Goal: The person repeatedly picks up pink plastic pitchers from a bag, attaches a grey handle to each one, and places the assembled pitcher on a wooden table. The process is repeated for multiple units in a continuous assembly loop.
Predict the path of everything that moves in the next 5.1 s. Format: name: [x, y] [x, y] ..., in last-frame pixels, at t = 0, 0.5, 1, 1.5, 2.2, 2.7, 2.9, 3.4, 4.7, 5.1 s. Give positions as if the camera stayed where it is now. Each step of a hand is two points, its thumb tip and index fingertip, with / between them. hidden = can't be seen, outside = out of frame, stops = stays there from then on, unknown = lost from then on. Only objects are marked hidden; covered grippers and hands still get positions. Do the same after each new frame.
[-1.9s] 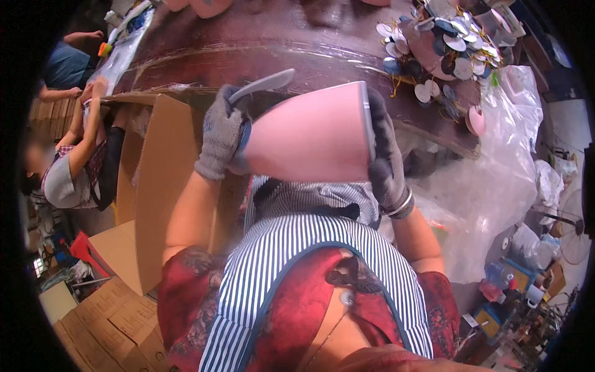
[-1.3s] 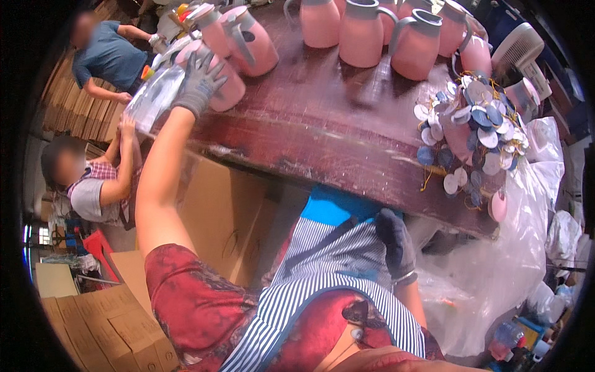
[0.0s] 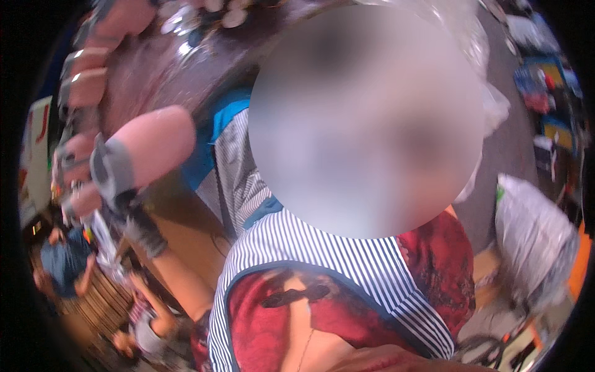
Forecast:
pink pitcher with grey handle: [144, 151] [231, 183] [225, 200] [222, 198] [202, 221] [183, 186] [177, 187] [179, 177] [141, 156] [181, 151]
pink pitcher lid: hidden [269, 153] [211, 166] [215, 167] [194, 207] [149, 141] [150, 141] [151, 138] [140, 139] [148, 137]
round tag with gold string: hidden hidden hidden hidden hidden [188, 31] [191, 49] [207, 114] hidden [145, 165]
left hand: [118, 192]/[112, 180] [230, 201]/[197, 190] [204, 187]/[187, 172] [223, 183]/[205, 167] [204, 190]/[194, 158] [158, 178]/[168, 159] [148, 191]/[162, 163] [187, 177]/[176, 155] [152, 179]/[137, 149] [136, 168]/[138, 159]
right hand: [406, 155]/[410, 152] [283, 121]/[262, 104] [242, 180]/[181, 157] [262, 179]/[206, 123] [250, 192]/[203, 203] [201, 70]/[189, 41] [227, 94]/[196, 89] [181, 118]/[181, 103] [160, 172]/[129, 167] [234, 121]/[217, 114]

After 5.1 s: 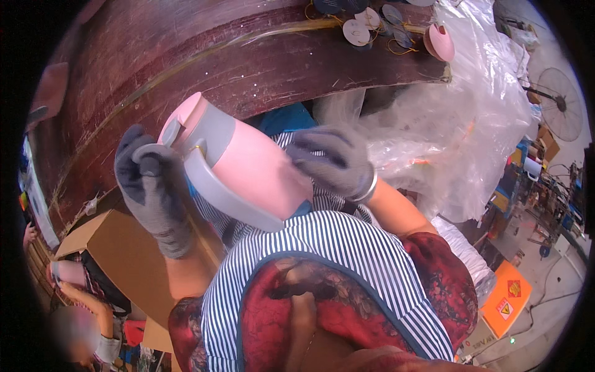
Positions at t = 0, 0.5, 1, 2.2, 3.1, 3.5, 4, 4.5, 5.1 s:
pink pitcher with grey handle: [244, 166] [244, 160] [244, 190] [246, 218] [49, 167] [40, 167] [33, 177] stops
round tag with gold string: [153, 154] [178, 171] hidden hidden hidden hidden hidden hidden hidden
grey round pitcher base: hidden hidden [367, 128] [326, 154] hidden hidden hidden hidden hidden
left hand: [142, 160]/[139, 138] [158, 190]/[122, 173] [180, 168]/[179, 135] [200, 280]/[188, 281] unknown
right hand: [317, 149]/[308, 137] [361, 90]/[369, 87] [368, 167]/[379, 151] [340, 178]/[301, 154] [378, 79]/[377, 73] [372, 83]/[374, 79] [346, 86]/[350, 80] [338, 90]/[342, 83] [331, 90]/[340, 83]

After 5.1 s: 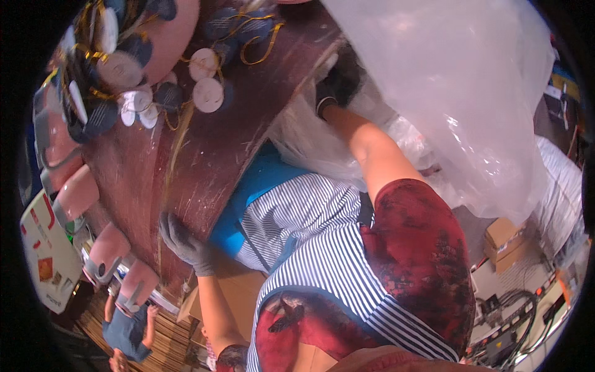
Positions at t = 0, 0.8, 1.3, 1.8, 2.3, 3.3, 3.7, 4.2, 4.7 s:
pink pitcher with grey handle: [58, 130] [58, 130] [58, 130] [58, 130] [58, 130] [58, 130] [58, 130] [59, 141] [134, 259]
left hand: [182, 228]/[170, 214] [178, 224]/[168, 210] [182, 229]/[172, 215] [190, 229]/[175, 214] [195, 228]/[180, 214] [204, 226]/[185, 211] [135, 231]/[116, 223] [61, 141]/[52, 145] [175, 284]/[143, 272]
right hand: [320, 81]/[325, 66] [315, 79]/[320, 66] [326, 91]/[328, 81] [327, 79]/[327, 70] [342, 74]/[341, 65] unknown

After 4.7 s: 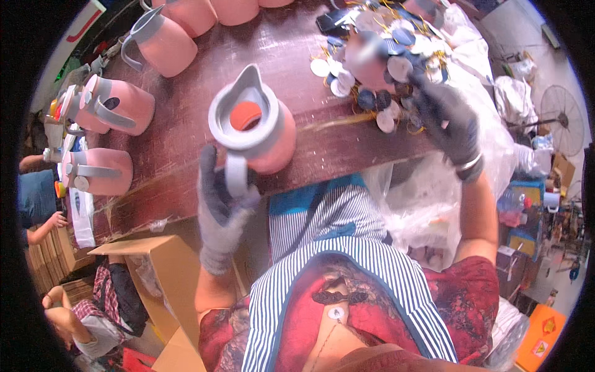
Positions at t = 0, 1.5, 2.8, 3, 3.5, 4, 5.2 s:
pink pitcher with grey handle: [256, 128] [338, 231] [338, 231] [337, 262] [342, 252] [324, 232] [325, 221]
pink pitcher lid: [67, 168] [427, 251] [390, 194] [381, 232] [380, 211] [313, 169] [313, 172]
round tag with gold string: hidden hidden hidden hidden hidden [385, 117] [348, 198]
left hand: [251, 192]/[214, 150] [321, 259]/[297, 237] [381, 237]/[373, 214] [344, 259]/[349, 223] [353, 256]/[360, 240] [298, 215]/[305, 197] [317, 220]/[313, 208]
right hand: [416, 106]/[412, 78] [426, 261]/[436, 234] [375, 185]/[366, 161] [395, 277]/[372, 259] [379, 235]/[359, 199] [373, 130]/[384, 106] [358, 194]/[350, 183]

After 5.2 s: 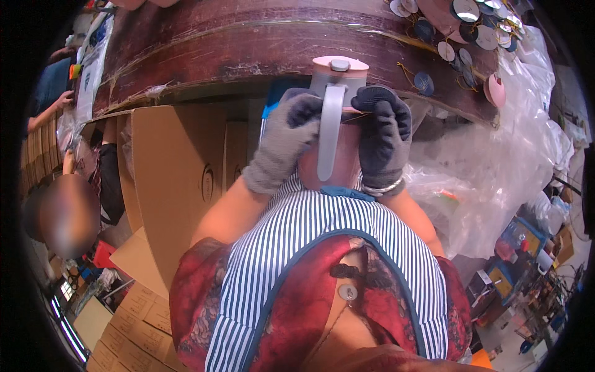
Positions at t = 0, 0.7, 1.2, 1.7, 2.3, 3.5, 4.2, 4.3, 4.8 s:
pink pitcher with grey handle: [333, 130] [335, 124] [335, 124] [335, 124] [343, 120] [288, 173] [311, 159] [310, 157] [289, 215]
round tag with gold string: [370, 108] [362, 98] [352, 94] [279, 33] hidden [219, 154] [198, 144] [192, 135] hidden
grey round pitcher base: hidden hidden hidden hidden hidden [382, 182] [429, 147] [426, 154] [367, 230]
left hand: [324, 120]/[325, 106] [246, 81]/[270, 72] [325, 112]/[335, 66] [267, 41]/[293, 20] [325, 117]/[335, 101] [207, 127]/[211, 118] [170, 117]/[166, 103] [174, 110]/[171, 93] [258, 115]/[268, 103]
right hand: [383, 108]/[379, 93] [366, 112]/[362, 90] [353, 110]/[356, 84] [439, 142]/[437, 138] [405, 126]/[407, 130] [373, 240]/[382, 158] [453, 225]/[425, 71] [431, 229]/[438, 80] [365, 261]/[361, 230]

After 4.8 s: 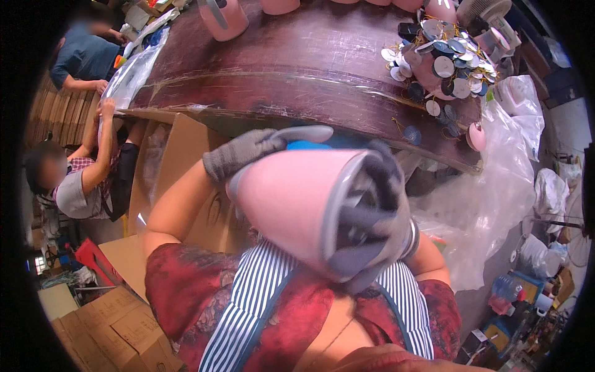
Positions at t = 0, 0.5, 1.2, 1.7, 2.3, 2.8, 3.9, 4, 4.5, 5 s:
pink pitcher with grey handle: [297, 205] [199, 57] [172, 31] [172, 31] [172, 31] [172, 31] hidden hidden hidden hidden
pink pitcher with grey handle: [279, 6] [279, 6] [245, 3] [357, 36] [357, 36] [357, 36] [283, 195] [281, 192] [306, 188] [285, 203]
pink pitcher lid: hidden [175, 25] hidden hidden [154, 14] [154, 14] hidden hidden hidden hidden
pink pitcher lid: hidden hidden hidden hidden hidden hidden [356, 179] [351, 174] [375, 169] hidden
left hand: [282, 141]/[290, 137] [197, 51]/[211, 38] outside [239, 16]/[237, 5] outside outside [306, 161]/[300, 134] [306, 162]/[302, 136] [346, 171]/[339, 147] [318, 175]/[320, 151]
right hand: [356, 249]/[353, 203] [365, 152]/[354, 142] [398, 188]/[387, 181] [405, 276]/[405, 280] [426, 250]/[429, 251] [481, 195]/[486, 192] [356, 200]/[346, 122] [358, 196]/[341, 126] [369, 155]/[362, 120] [346, 245]/[318, 218]

